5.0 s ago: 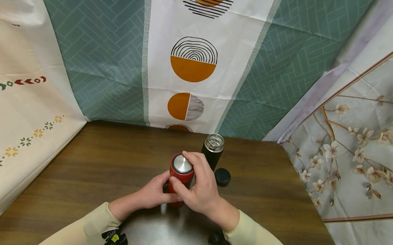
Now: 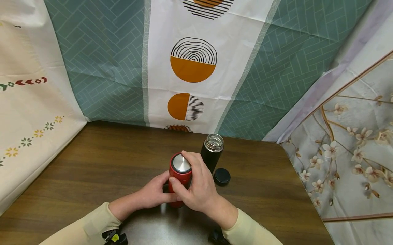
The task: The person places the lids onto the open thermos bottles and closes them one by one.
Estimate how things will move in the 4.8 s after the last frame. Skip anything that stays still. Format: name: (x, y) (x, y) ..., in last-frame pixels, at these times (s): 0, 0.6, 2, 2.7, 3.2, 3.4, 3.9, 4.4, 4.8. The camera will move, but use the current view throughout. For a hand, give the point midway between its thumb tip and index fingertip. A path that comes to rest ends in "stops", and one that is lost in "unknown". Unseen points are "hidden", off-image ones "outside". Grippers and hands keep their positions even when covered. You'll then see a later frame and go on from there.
red thermos bottle: (177, 188) (177, 188) (178, 188) (177, 188) (178, 186) (178, 184) (178, 175) (176, 172) (173, 165)
red thermos lid with silver top: (181, 165) (181, 166) (182, 166) (182, 166) (183, 163) (182, 160) (184, 152) (182, 148) (178, 142)
left hand: (182, 185) (181, 185) (182, 185) (182, 185) (183, 183) (183, 180) (179, 176) (180, 170) (178, 163)
right hand: (175, 165) (175, 165) (175, 165) (175, 165) (176, 162) (176, 159) (177, 149) (175, 145) (170, 138)

